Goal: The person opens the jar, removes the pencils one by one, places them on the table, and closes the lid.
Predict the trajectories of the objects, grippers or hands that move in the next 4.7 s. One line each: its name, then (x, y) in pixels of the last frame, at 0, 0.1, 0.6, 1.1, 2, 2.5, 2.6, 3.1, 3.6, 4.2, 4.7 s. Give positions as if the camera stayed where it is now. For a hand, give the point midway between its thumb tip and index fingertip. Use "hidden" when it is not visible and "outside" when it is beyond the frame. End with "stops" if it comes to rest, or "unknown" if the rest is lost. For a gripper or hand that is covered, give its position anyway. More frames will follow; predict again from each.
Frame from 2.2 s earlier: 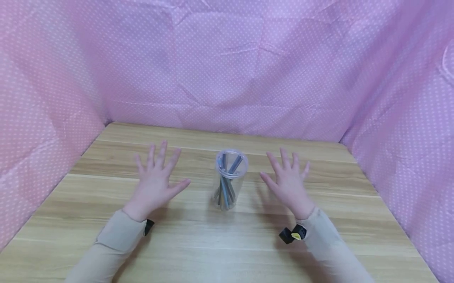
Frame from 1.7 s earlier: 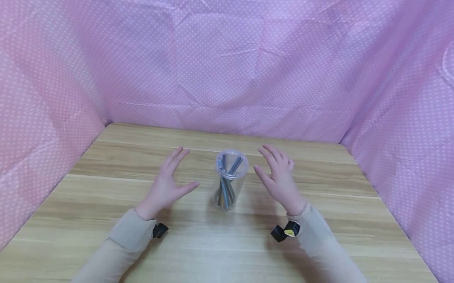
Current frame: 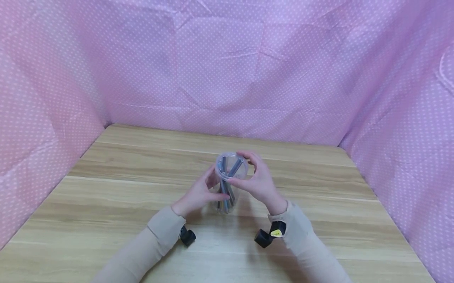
left hand: (225, 179) (225, 179) (227, 179) (228, 179) (227, 181) (229, 181) (229, 181) (230, 188) stops
right hand: (230, 167) (230, 167) (231, 167) (232, 166) (230, 167) (230, 168) (230, 168) (230, 170) (240, 170) (232, 174) (228, 172)

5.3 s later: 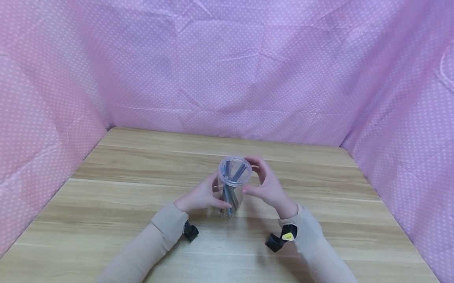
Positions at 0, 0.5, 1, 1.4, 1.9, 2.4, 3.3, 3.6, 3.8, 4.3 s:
right hand: (241, 173) (238, 175) (230, 172) (232, 169) (239, 171) (240, 173) (231, 171) (239, 169) (240, 173) (232, 172)

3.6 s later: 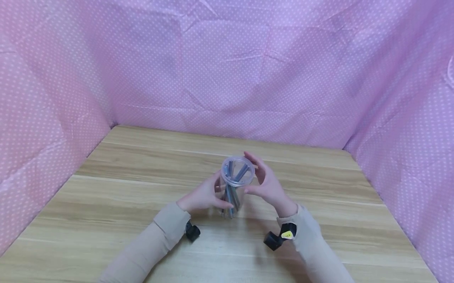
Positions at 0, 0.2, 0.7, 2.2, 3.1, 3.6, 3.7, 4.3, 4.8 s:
clear round plastic lid: (238, 171) (238, 171) (238, 170) (238, 170) (238, 170) (239, 170) (239, 170) (249, 163) (272, 167)
right hand: (242, 170) (243, 174) (236, 173) (242, 174) (233, 172) (237, 172) (238, 172) (248, 165) (272, 168)

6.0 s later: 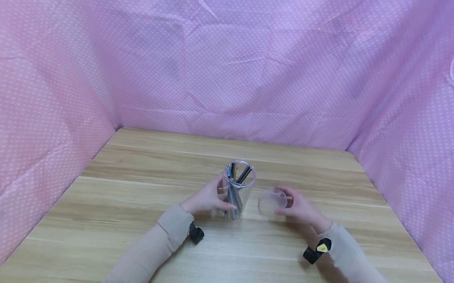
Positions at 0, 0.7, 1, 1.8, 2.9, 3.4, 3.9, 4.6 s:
right hand: (274, 201) (272, 206) (272, 208) (275, 206) (267, 173) (253, 161) (239, 161) (236, 171)

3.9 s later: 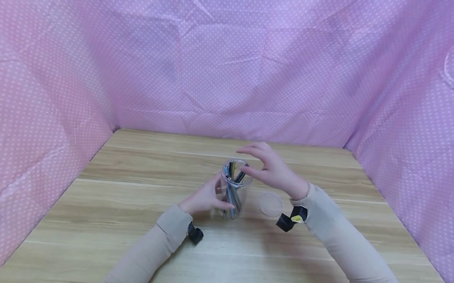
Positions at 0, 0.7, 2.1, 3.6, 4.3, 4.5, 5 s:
black pencil with eraser: hidden (235, 187) (234, 187) (236, 175) (241, 160) (243, 158) (244, 153)
right hand: (238, 161) (234, 171) (234, 175) (242, 152) (251, 131) (251, 130) (250, 120)

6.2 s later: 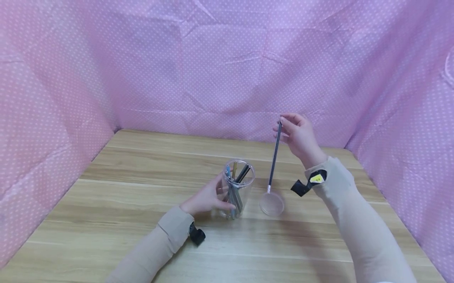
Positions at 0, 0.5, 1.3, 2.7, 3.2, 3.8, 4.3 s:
black pencil with eraser: (275, 156) (288, 182) (303, 199) (298, 207) stops
right hand: (278, 118) (285, 146) (298, 168) (287, 183) (286, 183) (286, 183) (290, 176)

